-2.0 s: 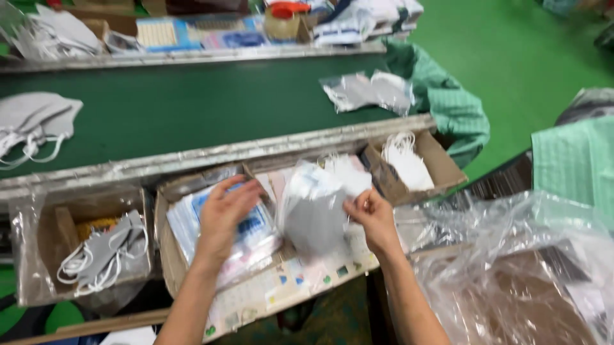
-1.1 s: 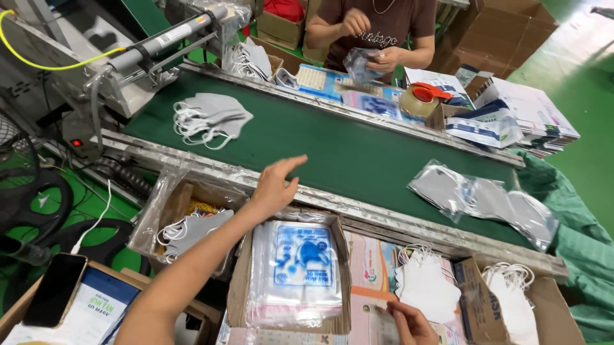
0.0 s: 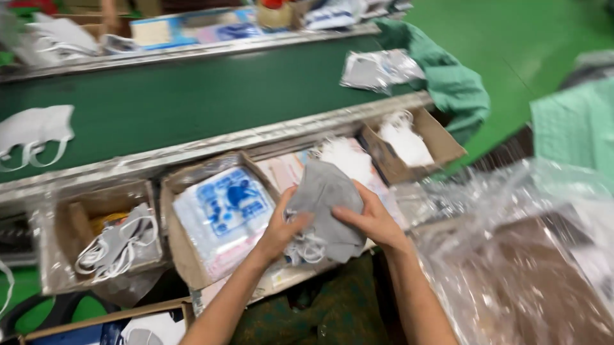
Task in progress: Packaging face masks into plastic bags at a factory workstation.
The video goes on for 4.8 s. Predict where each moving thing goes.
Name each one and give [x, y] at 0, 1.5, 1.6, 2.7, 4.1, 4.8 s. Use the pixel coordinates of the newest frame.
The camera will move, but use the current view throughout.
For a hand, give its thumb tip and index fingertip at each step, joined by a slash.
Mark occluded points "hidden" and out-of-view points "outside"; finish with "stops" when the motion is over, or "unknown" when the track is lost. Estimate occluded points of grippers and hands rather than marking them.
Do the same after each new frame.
stack of grey face masks: [324, 211] [315, 234] [327, 242] [354, 232] [353, 248] [347, 281]
clear plastic bag: hidden hidden hidden [234, 215] [329, 234] [346, 276]
left hand: [309, 219]/[310, 191] [324, 256]/[314, 228] [320, 258]/[305, 224] [258, 225]/[255, 220] [327, 257]/[322, 202] [343, 271]/[349, 247]
right hand: [342, 215]/[340, 184] [321, 249]/[324, 225] [328, 249]/[331, 228] [349, 245]/[357, 226] [361, 267]/[367, 248] [361, 269]/[362, 254]

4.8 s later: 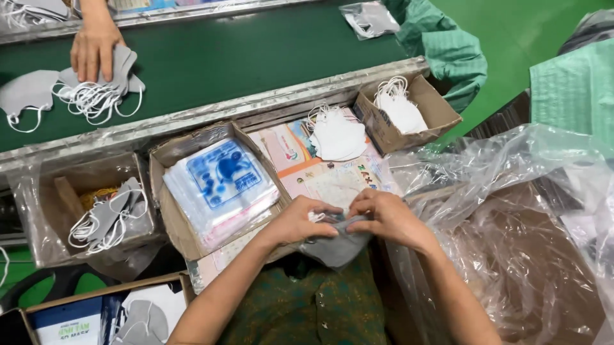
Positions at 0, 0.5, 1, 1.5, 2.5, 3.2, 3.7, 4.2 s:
stack of grey face masks: [336, 243] [337, 244] [346, 276] [358, 277] [360, 256] [344, 256] [342, 257] [324, 126]
clear plastic bag: [336, 240] [338, 237] [349, 264] [359, 268] [362, 250] [344, 250] [342, 256] [323, 123]
left hand: [332, 235]/[339, 212] [335, 228]/[340, 192] [348, 255]/[361, 214] [359, 263]/[370, 221] [352, 242]/[351, 195] [314, 222]/[332, 211] [301, 207]/[304, 213] [231, 139]/[234, 124]
right hand: [351, 233]/[352, 219] [367, 199]/[368, 186] [398, 197]/[401, 191] [377, 223]/[381, 216] [497, 252]/[509, 229] [383, 235]/[369, 219] [406, 225]/[395, 235] [354, 131]/[361, 117]

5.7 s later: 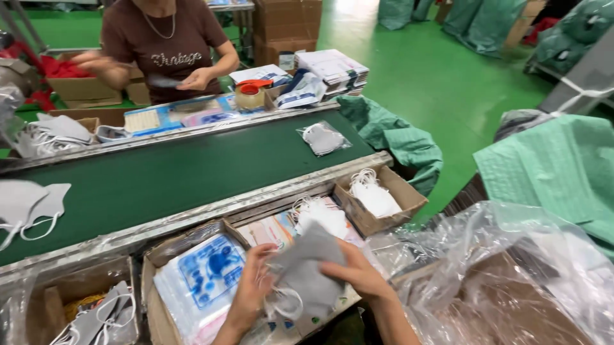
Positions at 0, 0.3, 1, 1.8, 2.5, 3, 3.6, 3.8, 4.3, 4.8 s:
stack of grey face masks: [307, 273] [369, 251] [312, 300] [321, 314] [324, 291] [305, 292] [324, 292] [338, 306] [334, 305] [338, 325]
clear plastic bag: hidden hidden hidden [212, 285] [212, 278] [242, 287] [322, 292] [332, 302] [335, 305] [337, 319]
left hand: [281, 278]/[274, 249] [294, 295]/[285, 264] [317, 312]/[288, 265] [318, 316]/[305, 266] [237, 282]/[235, 282] [263, 281]/[258, 281] [321, 305]/[324, 279] [320, 314]/[322, 276] [338, 318]/[341, 295] [335, 312]/[337, 275]
right hand: [323, 268]/[314, 244] [363, 256]/[366, 246] [315, 313]/[316, 282] [319, 313]/[316, 295] [322, 305]/[327, 291] [300, 311]/[304, 293] [343, 288]/[331, 274] [350, 317]/[355, 300] [342, 322]/[340, 306] [354, 300]/[349, 286]

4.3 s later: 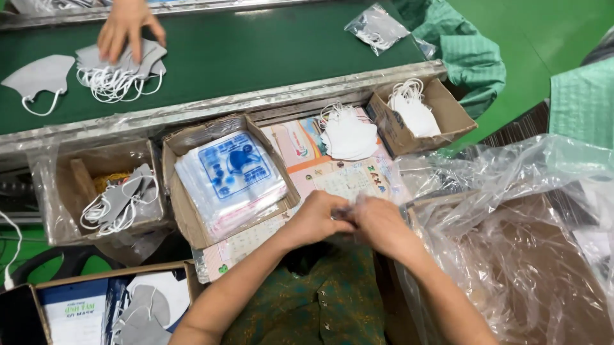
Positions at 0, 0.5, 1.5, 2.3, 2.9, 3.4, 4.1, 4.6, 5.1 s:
stack of grey face masks: [347, 220] [345, 241] [353, 238] [352, 268] [325, 223] [402, 45] stops
clear plastic bag: [347, 220] [347, 234] [354, 230] [352, 262] [323, 217] [402, 45] stops
stack of grey face masks: hidden hidden hidden [5, 70] [5, 70] [5, 70] [5, 70] [5, 70] [109, 57]
left hand: [350, 234]/[356, 212] [348, 227]/[355, 193] [354, 225]/[345, 176] [318, 215]/[335, 207] [293, 185]/[284, 171] [179, 115]/[186, 113] [142, 70]/[143, 72] [124, 66]/[135, 66] [140, 72]/[108, 49]
right hand: [353, 237]/[353, 222] [371, 219]/[368, 205] [494, 264]/[495, 245] [398, 234]/[385, 223] [349, 198]/[367, 194] [326, 121]/[325, 110] [335, 175]/[332, 171] [340, 184]/[340, 181] [343, 184]/[341, 179]

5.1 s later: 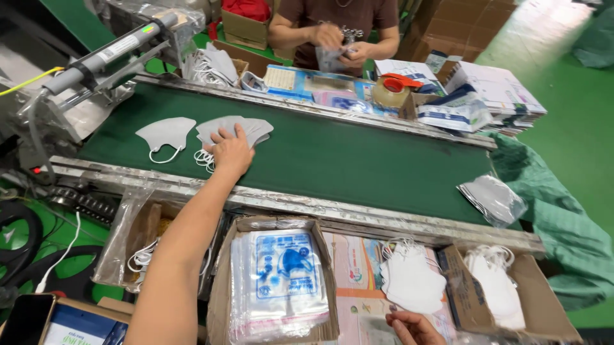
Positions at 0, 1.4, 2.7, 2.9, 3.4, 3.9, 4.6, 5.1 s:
stack of grey face masks: [235, 134] outside outside outside outside outside outside outside
clear plastic bag: hidden hidden [296, 299] [298, 296] [310, 313] outside outside outside
left hand: [251, 147]/[236, 125] outside outside [316, 313]/[317, 304] [329, 297]/[327, 296] outside/[379, 327] outside outside
right hand: [397, 322]/[397, 316] outside outside outside outside outside outside outside

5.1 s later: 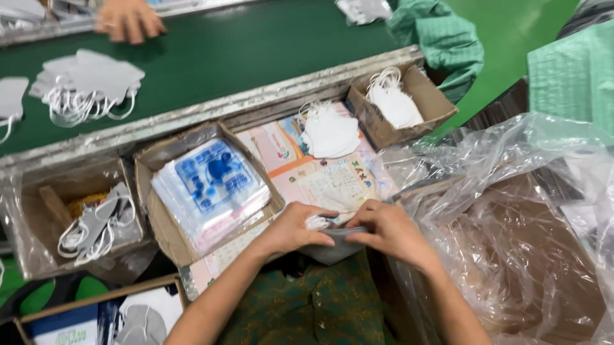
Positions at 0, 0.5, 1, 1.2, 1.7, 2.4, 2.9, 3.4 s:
stack of grey face masks: [331, 241] [339, 256] [344, 258] [347, 259] [342, 240] [347, 260] [330, 246] [305, 49]
clear plastic bag: [331, 240] [340, 247] [346, 249] [348, 251] [343, 232] [346, 252] [328, 242] [304, 48]
left hand: [331, 244]/[338, 216] [339, 239]/[346, 210] [347, 246]/[352, 200] [349, 251]/[358, 203] [343, 228]/[331, 179] [312, 225]/[329, 210] [299, 216]/[290, 214] [199, 186]/[214, 177]
right hand: [348, 240]/[348, 227] [353, 233]/[350, 224] [358, 204]/[359, 194] [376, 203]/[379, 199] [494, 250]/[499, 239] [390, 236]/[377, 220] [366, 213]/[371, 219] [331, 91]/[335, 65]

